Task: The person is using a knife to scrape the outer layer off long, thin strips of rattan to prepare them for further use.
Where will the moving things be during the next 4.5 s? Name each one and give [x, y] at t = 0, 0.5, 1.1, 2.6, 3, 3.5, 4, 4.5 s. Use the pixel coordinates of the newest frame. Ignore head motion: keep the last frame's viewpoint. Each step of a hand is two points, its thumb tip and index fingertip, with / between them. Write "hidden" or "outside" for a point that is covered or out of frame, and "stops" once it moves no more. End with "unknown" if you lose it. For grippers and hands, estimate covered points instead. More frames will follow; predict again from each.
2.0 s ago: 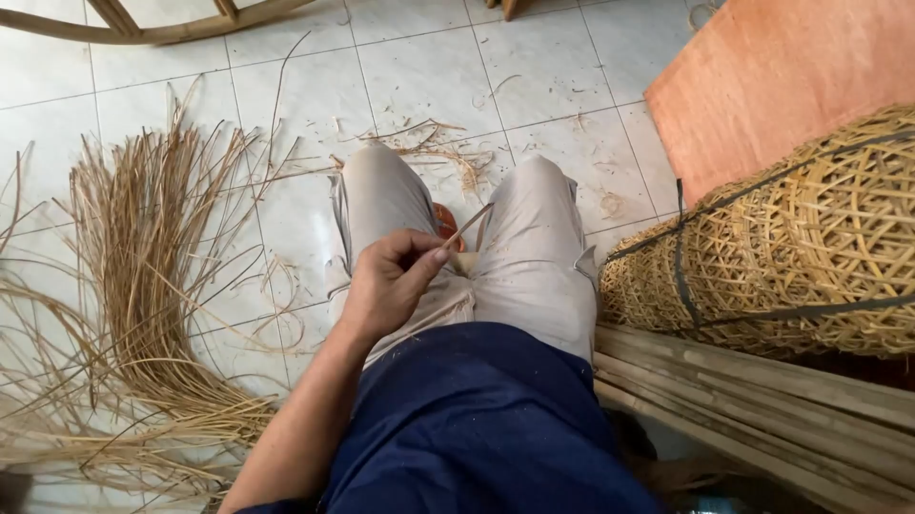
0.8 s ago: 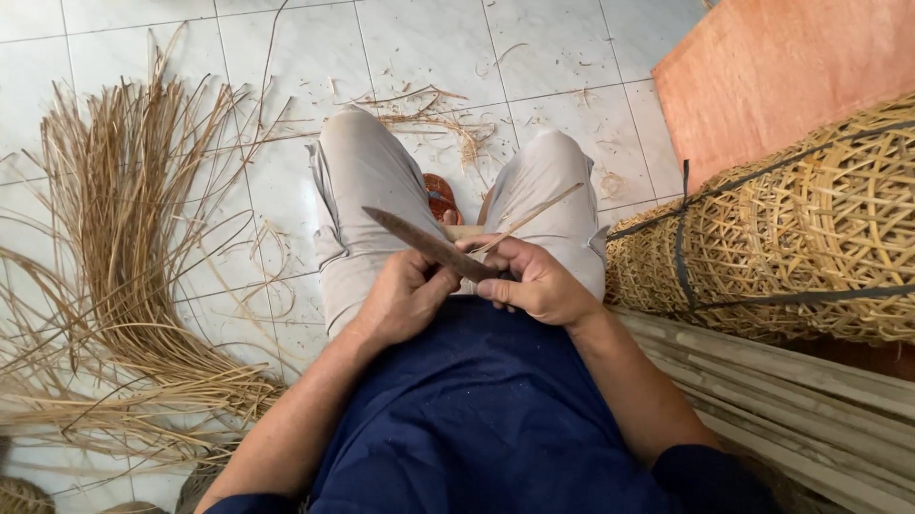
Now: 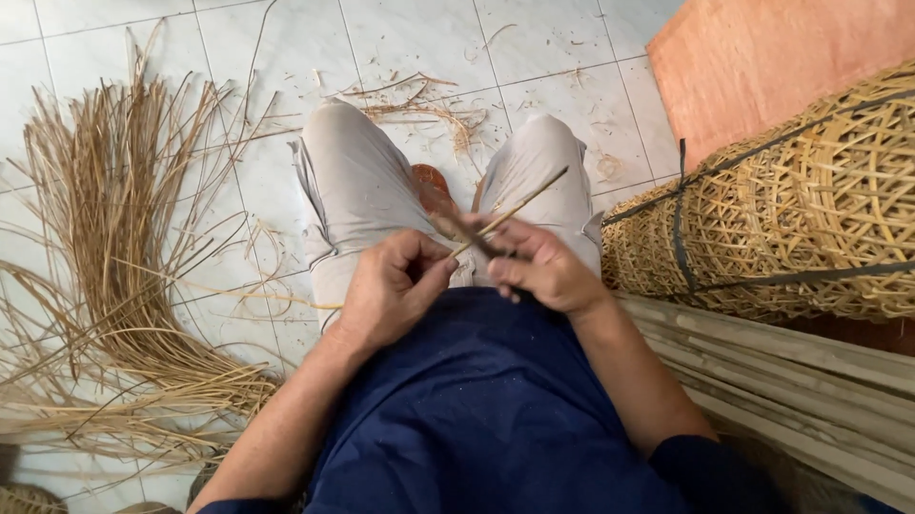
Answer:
black-handled knife: [480, 244] [521, 222] [475, 255] [566, 192] [592, 183] [544, 189] [491, 252] [522, 248]
right hand: [492, 259]/[469, 212] [519, 241]/[504, 197] [495, 271]/[473, 217] [558, 211]/[540, 164] [572, 195]/[562, 146] [542, 220]/[519, 180] [504, 257]/[492, 231] [512, 250]/[494, 216]

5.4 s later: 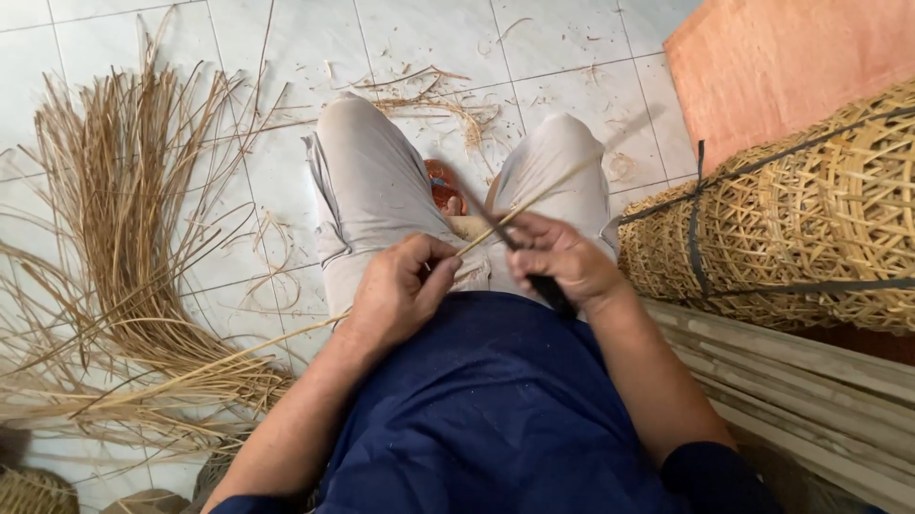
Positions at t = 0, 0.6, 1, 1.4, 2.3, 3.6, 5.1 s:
black-handled knife: [508, 240] [549, 195] [524, 213] [458, 253] [463, 255] [563, 221] [517, 229]
long thin rattan strip: [460, 254] [441, 256] [453, 261] [477, 246] [469, 241] [448, 266] [418, 240]
left hand: [455, 266]/[451, 264] [438, 266]/[429, 267] [445, 274]/[450, 267] [458, 258]/[456, 273] [453, 260]/[454, 275] [444, 278]/[437, 282] [405, 258]/[418, 242]
right hand: [518, 256]/[497, 209] [549, 213]/[533, 162] [529, 236]/[507, 193] [481, 280]/[454, 236] [494, 273]/[468, 236] [554, 213]/[547, 223] [532, 251]/[500, 193]

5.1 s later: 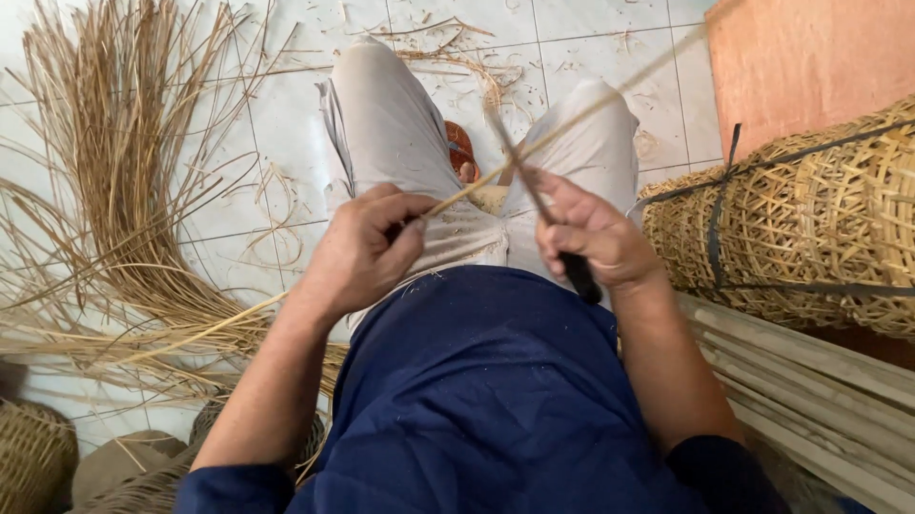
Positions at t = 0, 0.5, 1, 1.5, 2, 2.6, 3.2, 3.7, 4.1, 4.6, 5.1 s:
black-handled knife: [540, 207] [579, 190] [509, 226] [548, 221] [580, 201] [522, 206] [741, 90] [537, 220] [720, 134] [472, 233] [473, 233]
long thin rattan strip: [436, 210] [454, 232] [471, 237] [472, 224] [455, 236] [481, 224] [377, 253] [468, 230] [341, 253] [494, 222] [500, 224]
left hand: [422, 228]/[436, 212] [442, 246]/[451, 239] [460, 248]/[468, 242] [462, 242]/[464, 231] [450, 248]/[446, 244] [471, 246]/[480, 241] [364, 277]/[372, 286] [455, 246]/[451, 244] [323, 264]/[328, 262] [464, 248]/[469, 248] [463, 248]/[470, 258]
right hand: [555, 232]/[525, 167] [571, 203]/[549, 147] [524, 239]/[499, 189] [541, 221]/[520, 172] [572, 204]/[554, 156] [530, 219]/[515, 184] [736, 96]/[726, 45] [539, 221]/[517, 182] [729, 114]/[709, 77] [498, 252]/[473, 200] [508, 249]/[482, 207]

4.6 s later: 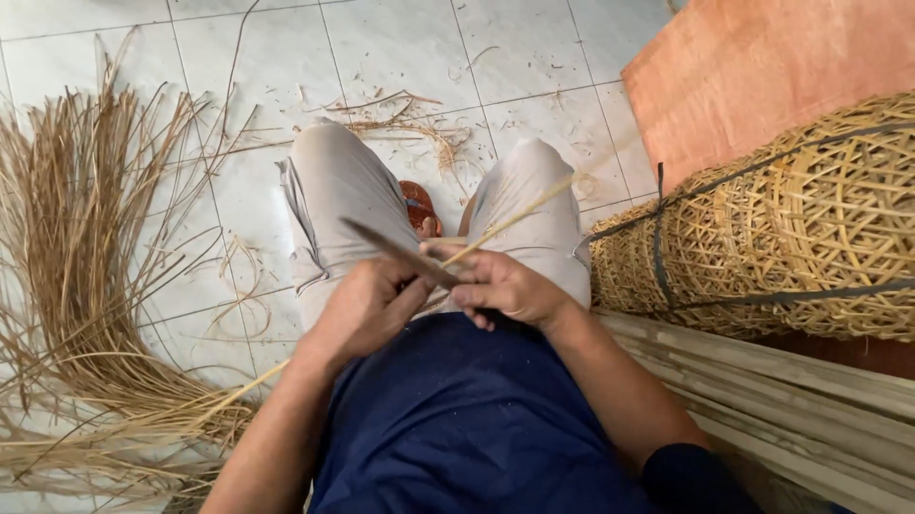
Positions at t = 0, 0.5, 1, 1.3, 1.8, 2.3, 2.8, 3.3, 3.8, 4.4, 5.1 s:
black-handled knife: [433, 271] [434, 271] [510, 253] [522, 237] [601, 172] [592, 208] [519, 226] [443, 269] [492, 235] [432, 272] [480, 251]
long thin rattan strip: [452, 260] [458, 261] [430, 283] [422, 283] [387, 301] [370, 259] [436, 265] [453, 256] [422, 285] [448, 259] [434, 255]
left hand: [426, 286]/[431, 286] [425, 286]/[433, 295] [415, 300]/[420, 312] [412, 301]/[413, 300] [366, 322]/[367, 323] [360, 281]/[369, 282] [421, 276]/[427, 291] [423, 290]/[428, 298] [402, 307]/[407, 309] [429, 283]/[424, 288] [413, 275]/[419, 287]
right hand: [458, 288]/[431, 241] [468, 284]/[441, 246] [507, 257]/[485, 220] [517, 236]/[492, 196] [602, 168]/[582, 131] [581, 201]/[558, 153] [511, 236]/[491, 189] [463, 288]/[436, 250] [497, 249]/[474, 216] [455, 290]/[423, 253] [474, 256]/[447, 214]

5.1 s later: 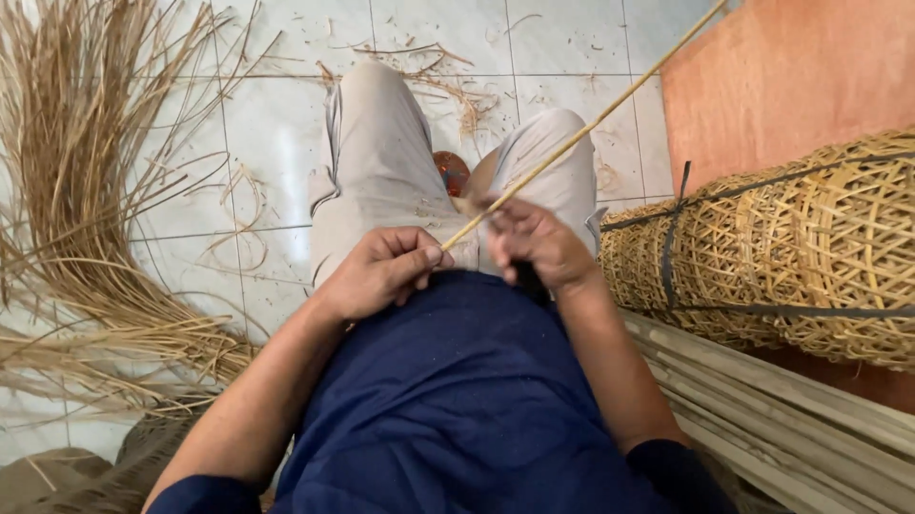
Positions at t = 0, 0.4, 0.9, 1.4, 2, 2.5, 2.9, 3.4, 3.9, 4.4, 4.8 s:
black-handled knife: [503, 240] [520, 225] [527, 184] [525, 221] [534, 186] [516, 240] [492, 255] [482, 256] [534, 222] [564, 184] [522, 240]
long thin rattan strip: [457, 237] [452, 238] [454, 238] [465, 236] [470, 240] [472, 242] [481, 241] [487, 228] stops
left hand: [434, 253]/[438, 267] [429, 258]/[434, 270] [434, 262]/[438, 267] [442, 259]/[452, 264] [447, 258]/[454, 267] [452, 267]/[450, 271] [458, 263]/[456, 261] [452, 259]/[456, 268] [451, 262]/[455, 273] stops
right hand: [497, 243]/[476, 197] [516, 225]/[492, 180] [529, 214]/[501, 177] [516, 233]/[491, 188] [530, 226]/[507, 183] [516, 247]/[487, 200] [507, 256]/[480, 207] [500, 254]/[478, 214] [523, 238]/[503, 197] [563, 206]/[541, 166] [518, 251]/[494, 205]

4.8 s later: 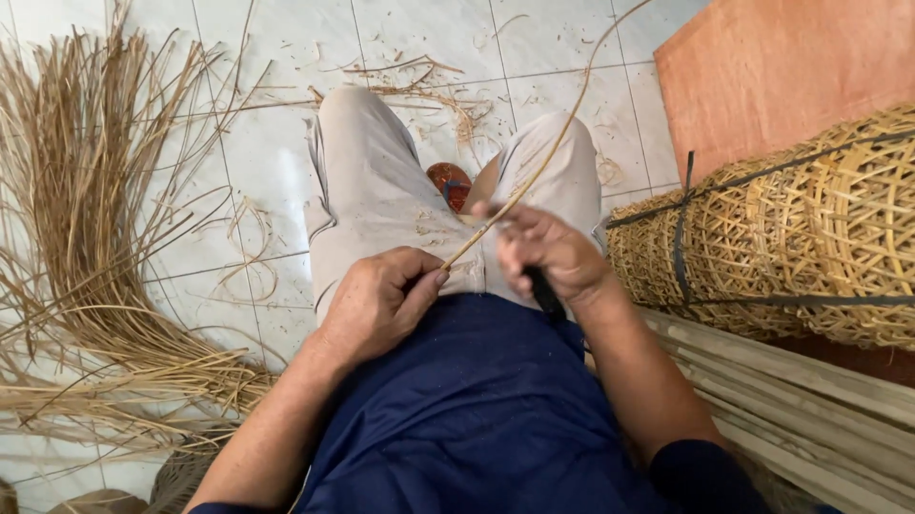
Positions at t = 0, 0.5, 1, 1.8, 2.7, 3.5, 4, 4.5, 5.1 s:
black-handled knife: [515, 240] [471, 261] [554, 222] [539, 205] [501, 260] [599, 165] [563, 182] [489, 216] [491, 224]
long thin rattan strip: [479, 236] [489, 240] [482, 251] [420, 210] [437, 232] [375, 230] [299, 194] [332, 202] [449, 261]
left hand: [440, 276]/[443, 277] [441, 282]/[453, 284] [403, 292]/[412, 291] [461, 279]/[457, 247] [404, 252]/[403, 254] [258, 286]/[267, 283] unknown
right hand: [512, 252]/[483, 207] [501, 284]/[467, 238] [556, 256]/[526, 225] [495, 254]/[505, 231] [512, 274]/[483, 220] [599, 210]/[586, 144] [561, 214]/[559, 152] [499, 245]/[487, 191] [498, 263]/[472, 221]

